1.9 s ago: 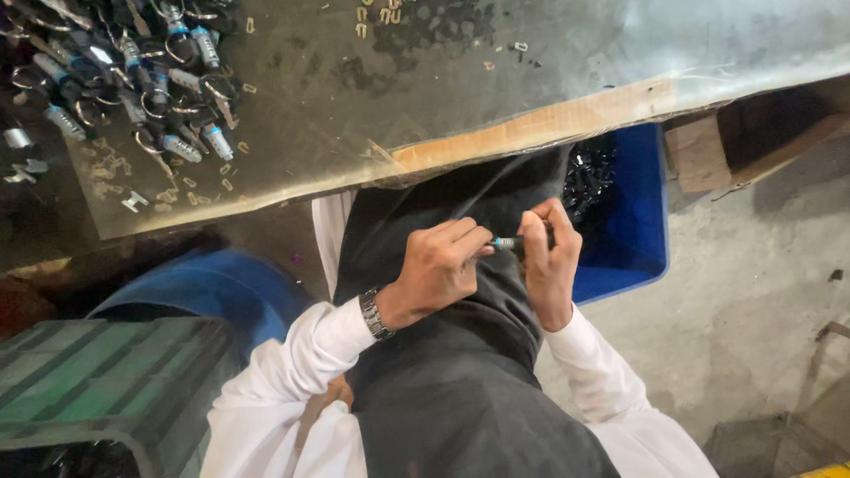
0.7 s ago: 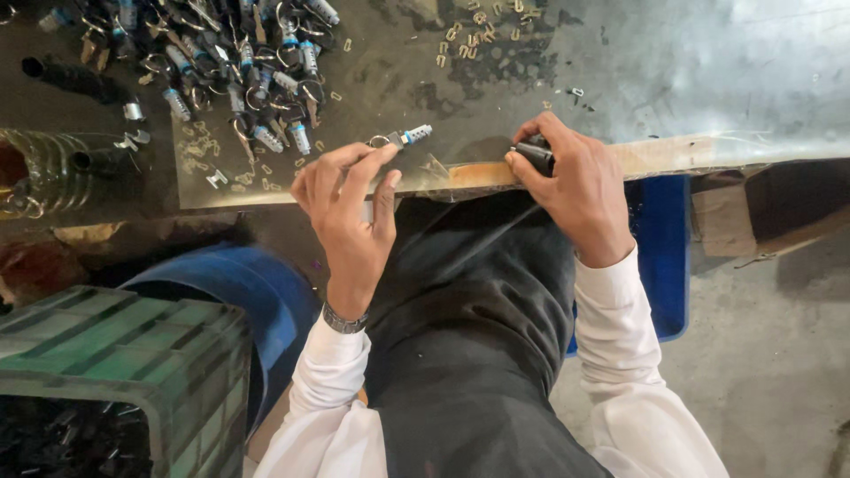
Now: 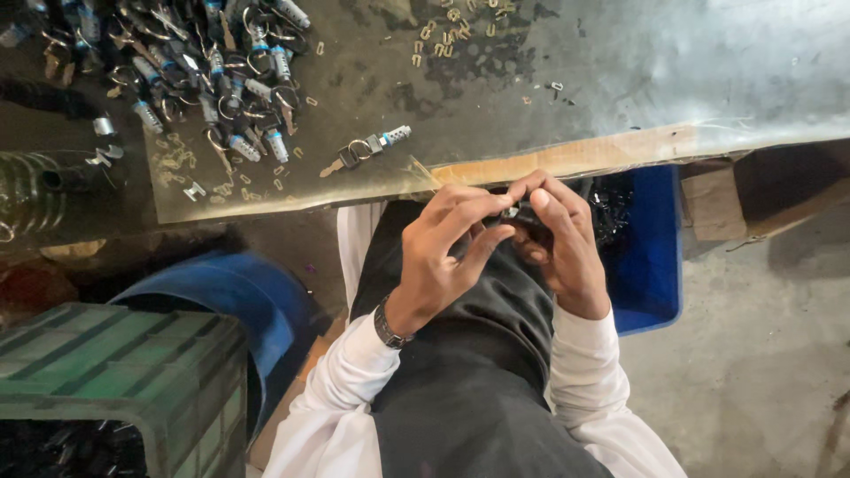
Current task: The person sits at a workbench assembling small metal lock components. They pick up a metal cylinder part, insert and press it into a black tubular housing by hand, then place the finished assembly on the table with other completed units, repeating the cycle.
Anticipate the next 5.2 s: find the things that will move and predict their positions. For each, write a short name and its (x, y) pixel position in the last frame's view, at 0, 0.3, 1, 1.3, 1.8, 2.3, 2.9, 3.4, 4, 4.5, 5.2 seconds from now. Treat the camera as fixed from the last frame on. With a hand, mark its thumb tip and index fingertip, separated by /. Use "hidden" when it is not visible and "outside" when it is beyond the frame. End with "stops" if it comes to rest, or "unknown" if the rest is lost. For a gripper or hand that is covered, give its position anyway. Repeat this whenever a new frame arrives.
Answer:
silver lock cylinder with blue band and keys: (373, 143) (373, 143) (373, 143) (373, 143) (373, 143) (373, 143) (373, 143) (411, 197) (486, 250) (484, 262) (491, 273)
black tubular lock housing: (523, 215) (525, 227) (526, 236) (527, 240) (548, 244) (527, 250) (523, 251) (493, 244) (515, 257) (523, 262) (523, 277)
left hand: (507, 226)/(502, 200) (504, 232)/(501, 221) (506, 249)/(497, 216) (502, 252)/(496, 226) (503, 256)/(495, 222) (488, 253)/(476, 225) (369, 169)/(352, 144) (398, 207)/(390, 194) (471, 264)/(466, 249) (466, 265)/(480, 298) (489, 276)/(484, 274)
right hand: (538, 189)/(517, 201) (539, 217)/(531, 209) (541, 226)/(527, 221) (546, 230)/(533, 222) (566, 223)/(552, 229) (541, 233)/(525, 237) (541, 238)/(527, 237) (477, 222)/(472, 219) (500, 249)/(488, 238) (503, 268)/(484, 256) (543, 243)/(536, 256)

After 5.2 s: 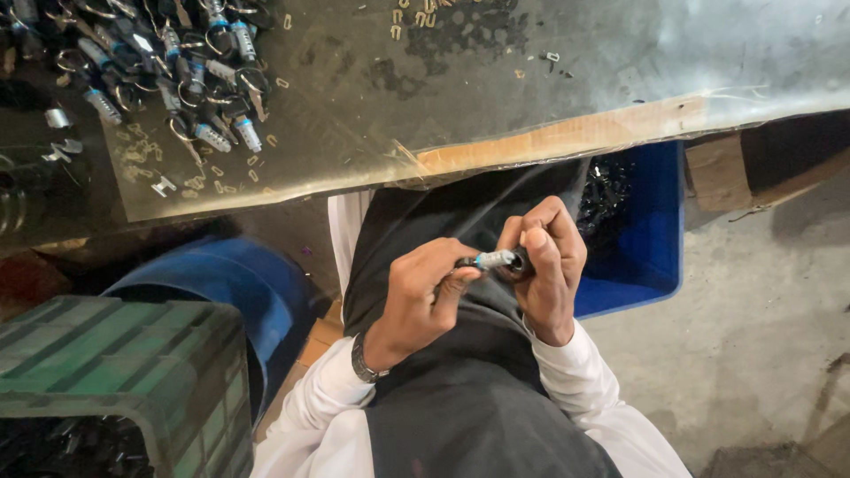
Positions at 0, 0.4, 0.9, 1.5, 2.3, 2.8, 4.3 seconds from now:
silver lock cylinder with blue band and keys: (483, 262) (494, 259) (593, 243) hidden hidden hidden hidden
black tubular lock housing: (518, 263) (523, 259) (613, 247) hidden hidden hidden hidden
silver lock cylinder with blue band and keys: hidden hidden hidden (274, 100) (470, 169) (482, 153) (534, 133)
silver lock cylinder with blue band and keys: hidden hidden hidden (275, 119) (299, 125) stops
left hand: (482, 264)/(476, 261) (471, 288)/(471, 272) (526, 263)/(526, 206) (313, 95)/(283, 87) (468, 206)/(458, 176) (464, 204)/(450, 174) (460, 102)/(432, 19)
right hand: (538, 227)/(531, 240) (504, 228)/(515, 241) (634, 223)/(614, 238) (496, 219)/(479, 209) (490, 185)/(479, 189) (498, 137)/(496, 124) (485, 81)/(470, 138)

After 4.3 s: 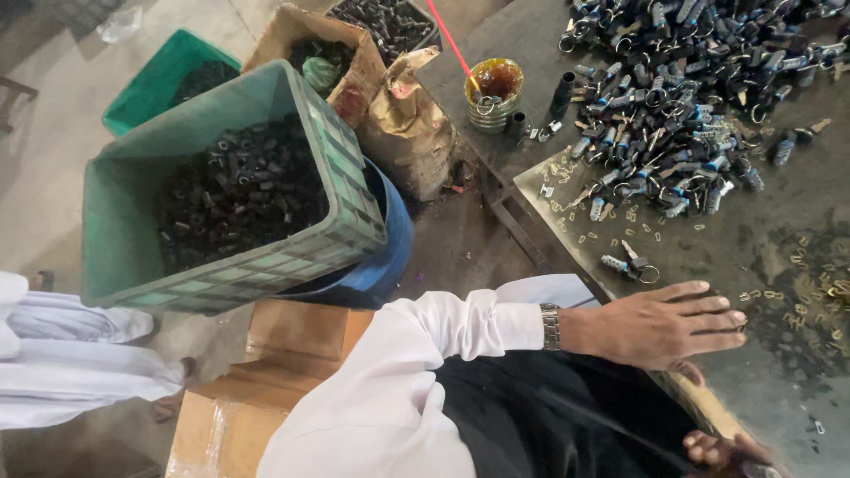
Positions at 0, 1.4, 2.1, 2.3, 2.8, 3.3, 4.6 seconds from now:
silver lock cylinder with blue band and keys: (760, 470) (671, 472) (675, 457) (681, 457) (662, 451) (654, 450) (620, 398)
small brass lock wafer: hidden (700, 373) (660, 417) (671, 420) (660, 427) (679, 444) hidden
left hand: (694, 384)/(747, 337) (674, 368)/(700, 369) (655, 414)/(664, 407) (660, 419)/(670, 412) (650, 421)/(665, 417) (665, 432)/(679, 426) (630, 418)/(637, 407)
right hand: (765, 406)/(710, 413) (651, 464)/(675, 477) (680, 465)/(664, 438) (687, 467)/(670, 433) (663, 462)/(662, 450) (652, 458)/(651, 452) unknown

